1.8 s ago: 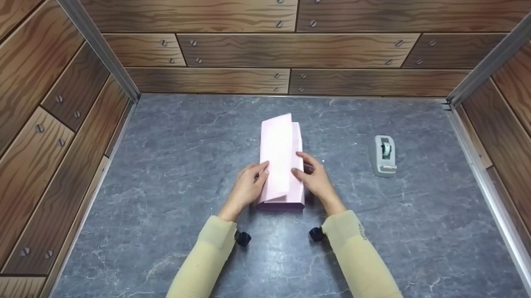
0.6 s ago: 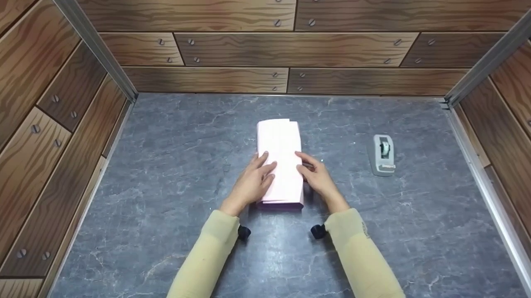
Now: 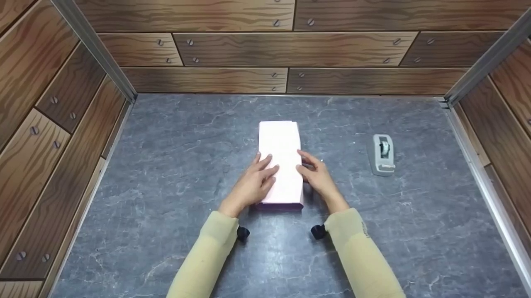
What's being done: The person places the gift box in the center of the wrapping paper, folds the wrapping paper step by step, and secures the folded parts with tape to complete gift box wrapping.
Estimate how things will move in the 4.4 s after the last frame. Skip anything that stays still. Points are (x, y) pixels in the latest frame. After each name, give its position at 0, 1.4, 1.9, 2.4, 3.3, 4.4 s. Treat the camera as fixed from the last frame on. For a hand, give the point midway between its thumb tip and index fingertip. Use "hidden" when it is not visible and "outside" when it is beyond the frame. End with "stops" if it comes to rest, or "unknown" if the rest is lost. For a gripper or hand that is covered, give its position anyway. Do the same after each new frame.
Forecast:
right hand: (304, 161) (302, 163) (301, 166) (300, 168) (302, 168) (378, 156)

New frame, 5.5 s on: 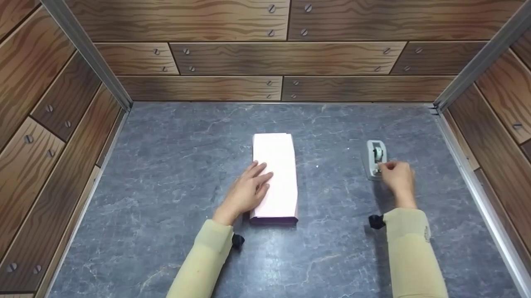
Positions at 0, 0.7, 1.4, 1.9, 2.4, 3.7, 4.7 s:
piece of clear tape: hidden hidden (382, 166) (382, 166) (381, 171) (381, 177) (371, 189)
right hand: (386, 168) (387, 169) (388, 167) (389, 170) (388, 176) (386, 183) (375, 191)

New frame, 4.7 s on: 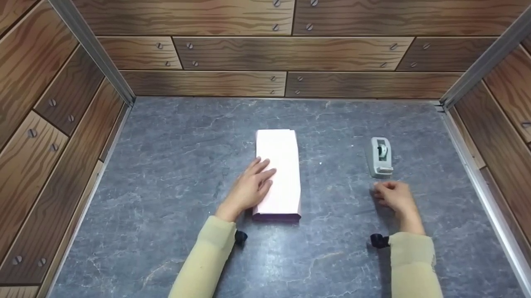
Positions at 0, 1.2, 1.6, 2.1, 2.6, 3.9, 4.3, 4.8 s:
piece of clear tape: (375, 187) (300, 170) (292, 166) (289, 169) (288, 169) hidden hidden hidden
right hand: (379, 189) (306, 175) (300, 172) (298, 173) (299, 173) (319, 181) (310, 177) (299, 185)

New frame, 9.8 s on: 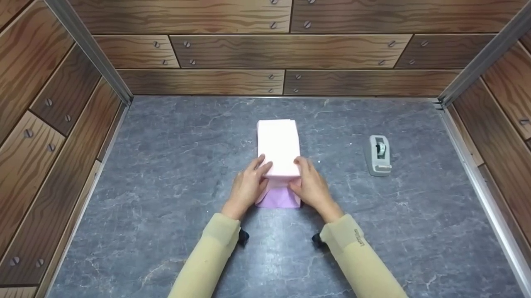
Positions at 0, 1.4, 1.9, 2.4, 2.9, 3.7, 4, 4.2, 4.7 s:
right hand: (300, 175) (308, 191) (309, 197) (309, 202) (308, 183) (309, 201) (310, 201) (309, 195) (307, 193)

